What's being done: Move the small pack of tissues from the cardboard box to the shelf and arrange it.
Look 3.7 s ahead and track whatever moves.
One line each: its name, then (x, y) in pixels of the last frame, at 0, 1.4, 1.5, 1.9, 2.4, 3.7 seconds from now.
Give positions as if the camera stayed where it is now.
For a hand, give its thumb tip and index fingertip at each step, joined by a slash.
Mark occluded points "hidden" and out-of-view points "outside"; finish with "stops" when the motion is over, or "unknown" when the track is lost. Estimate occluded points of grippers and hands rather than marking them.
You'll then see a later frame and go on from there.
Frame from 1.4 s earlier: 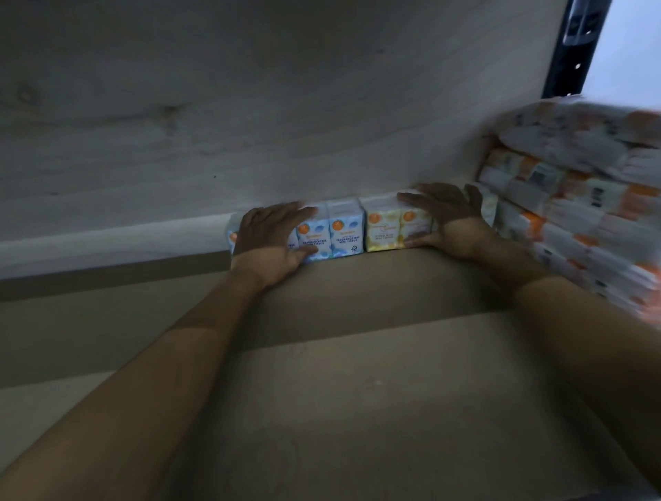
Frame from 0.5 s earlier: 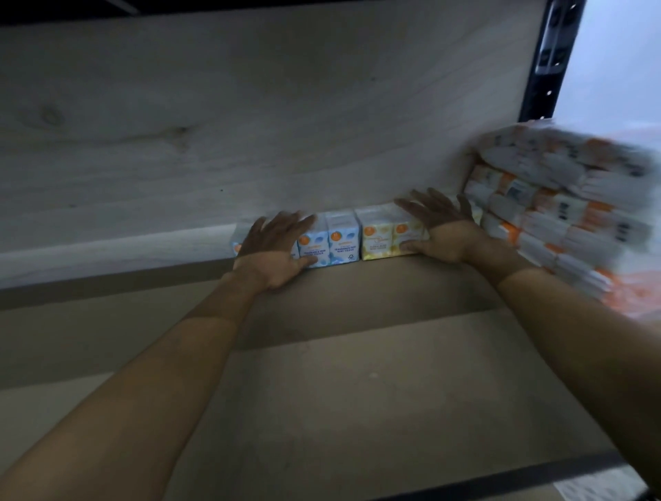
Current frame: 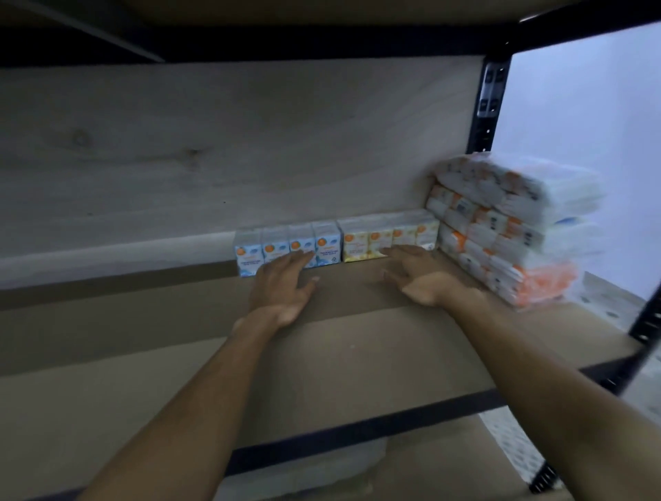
left hand: (317, 274)/(311, 246) outside outside outside outside outside
right hand: (382, 270)/(383, 247) outside outside outside outside outside

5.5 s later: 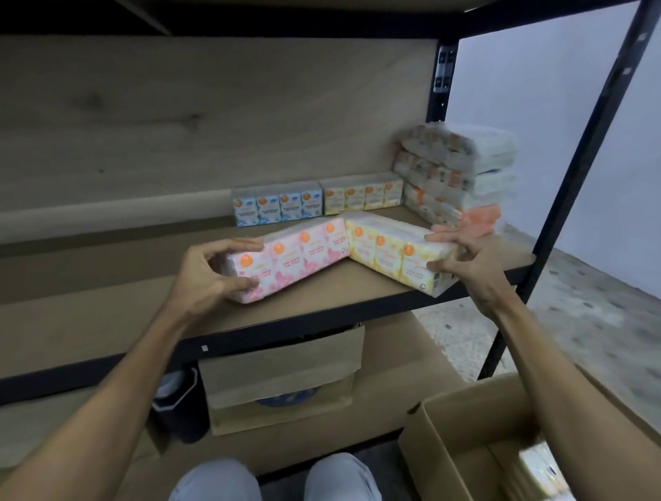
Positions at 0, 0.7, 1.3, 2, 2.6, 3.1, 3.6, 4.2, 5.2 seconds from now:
pink tissue multipack: (288, 258) (285, 256) (278, 255) (276, 254) (279, 242) (284, 227) (284, 219) stops
yellow tissue multipack: (399, 252) (392, 250) (392, 245) (403, 244) (392, 229) (381, 213) (378, 208) stops
left hand: (259, 287)/(263, 252) (314, 260)/(307, 217) (290, 266)/(295, 230) (289, 263)/(286, 223) (292, 248)/(287, 213) (294, 233)/(292, 202) (295, 226)/(292, 198) (294, 225)/(291, 194) (308, 224)/(301, 197)
right hand: (427, 269)/(426, 243) (362, 244)/(375, 209) (382, 257)/(385, 215) (375, 257)/(383, 215) (376, 243)/(373, 207) (371, 226)/(364, 195) (365, 218)/(360, 189) (363, 218)/(359, 186) (375, 218)/(375, 190)

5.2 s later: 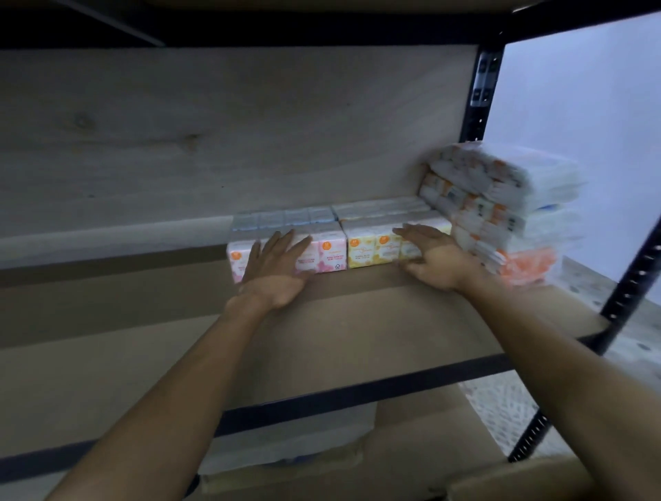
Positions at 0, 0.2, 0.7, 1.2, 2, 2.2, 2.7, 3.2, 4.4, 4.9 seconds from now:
left hand: (314, 266)/(308, 232) (333, 292)/(322, 257) (490, 408)/(475, 361) outside outside outside outside outside outside outside/(575, 457)
right hand: (396, 260)/(397, 225) (399, 286)/(404, 255) (521, 409)/(524, 371) outside outside outside outside outside outside outside

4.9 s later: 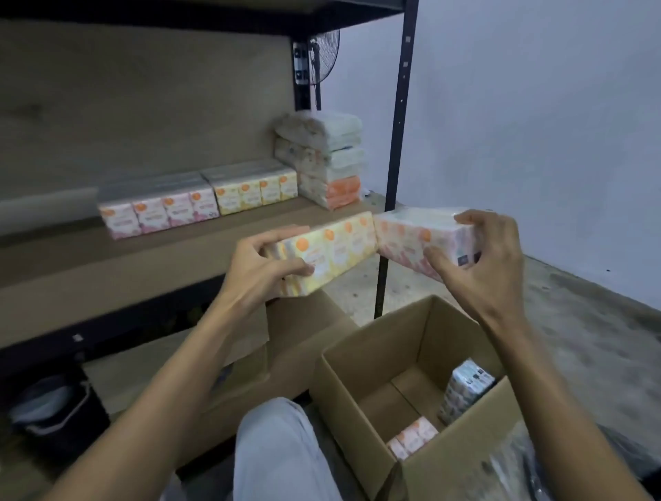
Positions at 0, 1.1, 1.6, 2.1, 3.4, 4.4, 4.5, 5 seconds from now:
yellow tissue multipack: (323, 253) (170, 240) (169, 235) (169, 237) (156, 233) (169, 219) stops
pink tissue multipack: (426, 241) (277, 223) (275, 222) (281, 222) (286, 215) (281, 204) stops
left hand: (313, 269)/(312, 231) (137, 273)/(144, 229) (176, 239)/(161, 201) (163, 248)/(160, 218) (175, 242)/(161, 209) (185, 227)/(174, 199) stops
right hand: (430, 247)/(461, 216) (282, 237)/(299, 208) (245, 215)/(262, 183) (269, 232)/(274, 199) (260, 233)/(260, 192) (263, 216)/(257, 184) stops

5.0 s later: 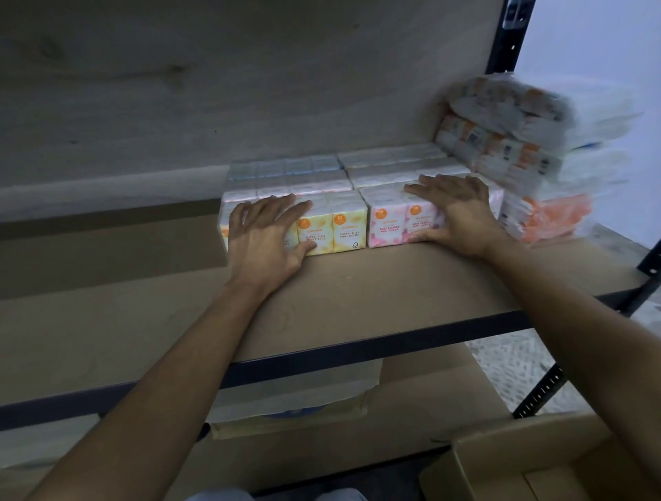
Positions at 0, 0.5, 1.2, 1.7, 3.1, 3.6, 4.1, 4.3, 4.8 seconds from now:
left hand: (312, 241)/(303, 201) (314, 241)/(303, 199) (307, 240)/(301, 194) (352, 288)/(351, 244) outside outside outside outside outside
right hand: (409, 236)/(411, 182) (409, 236)/(409, 182) (416, 234)/(420, 181) (434, 291)/(437, 243) outside outside outside outside outside

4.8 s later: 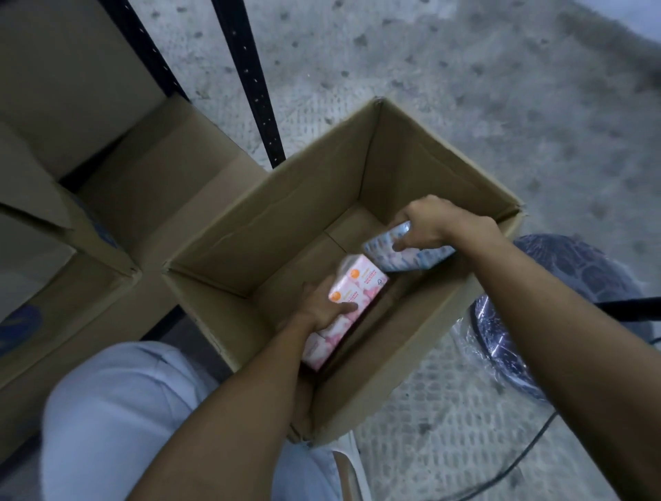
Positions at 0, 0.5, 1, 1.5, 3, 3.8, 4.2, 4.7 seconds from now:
pink tissue multipack: (342, 310) (301, 300) hidden hidden hidden hidden hidden hidden
blue tissue multipack: (410, 248) (415, 196) (434, 123) hidden outside outside outside outside
left hand: (360, 305)/(343, 283) (331, 276)/(314, 229) (110, 366)/(55, 135) unknown
right hand: (393, 246)/(389, 229) (410, 199)/(408, 162) (509, 155)/outside unknown

